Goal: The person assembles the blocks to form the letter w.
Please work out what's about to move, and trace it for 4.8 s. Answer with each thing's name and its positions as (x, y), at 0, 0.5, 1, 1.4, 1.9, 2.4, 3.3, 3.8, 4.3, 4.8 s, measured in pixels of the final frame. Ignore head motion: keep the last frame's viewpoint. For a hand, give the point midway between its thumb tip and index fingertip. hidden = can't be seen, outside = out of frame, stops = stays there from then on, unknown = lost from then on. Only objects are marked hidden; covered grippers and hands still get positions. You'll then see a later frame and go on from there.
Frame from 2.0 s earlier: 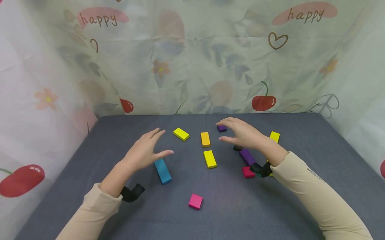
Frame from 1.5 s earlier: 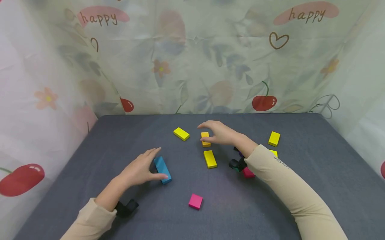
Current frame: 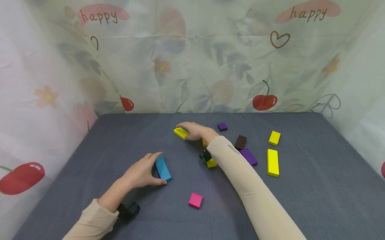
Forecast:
blue rectangular block: (163, 169) (169, 163) (175, 156) stops
yellow rectangular block: (181, 133) (181, 134) (181, 134) (180, 134) (175, 134) (171, 136) (168, 138) stops
left hand: (165, 165) (171, 160) (177, 155) (177, 153) (178, 155) (178, 155) (177, 157) (176, 154) stops
right hand: (181, 132) (180, 133) (179, 133) (179, 134) (173, 133) (169, 135) (167, 137) (168, 136) (168, 137) (175, 140)

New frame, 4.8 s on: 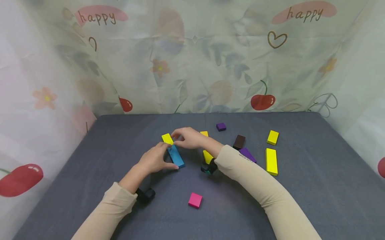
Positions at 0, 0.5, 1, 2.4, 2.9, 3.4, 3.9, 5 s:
pink square block: (195, 201) (195, 201) (195, 201) (195, 181) (194, 173) (191, 170) stops
right hand: (174, 140) (186, 162) (194, 186) (194, 179) (193, 171) (191, 168) (189, 167) (193, 160)

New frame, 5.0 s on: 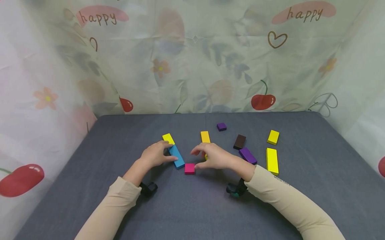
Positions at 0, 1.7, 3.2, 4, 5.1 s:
right hand: (193, 159) (206, 157) (201, 156) (200, 156) (206, 142)

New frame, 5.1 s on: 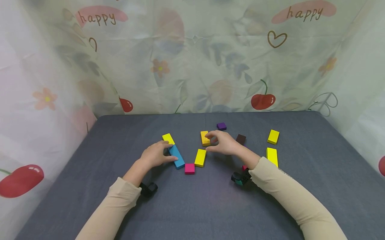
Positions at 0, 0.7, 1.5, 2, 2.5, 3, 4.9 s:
right hand: (206, 142) (205, 137) (206, 137) (205, 140) (205, 142) (204, 142) (218, 129)

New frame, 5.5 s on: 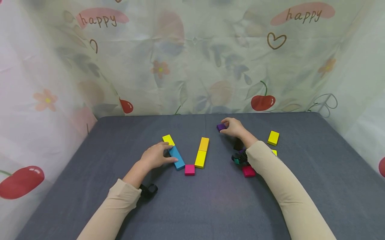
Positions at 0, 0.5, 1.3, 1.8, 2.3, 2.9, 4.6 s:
small purple square block: (221, 127) (221, 128) (220, 130) (216, 133) (214, 135) stops
right hand: (220, 127) (220, 127) (220, 130) (215, 134) (213, 135) (212, 136) (234, 136)

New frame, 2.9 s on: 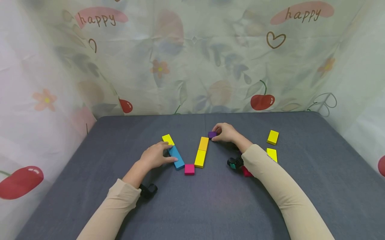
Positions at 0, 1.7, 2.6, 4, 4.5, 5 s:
dark brown rectangular block: (238, 144) (238, 144) (239, 142) (227, 144) stops
right hand: (212, 136) (234, 135) (236, 141) (224, 142) stops

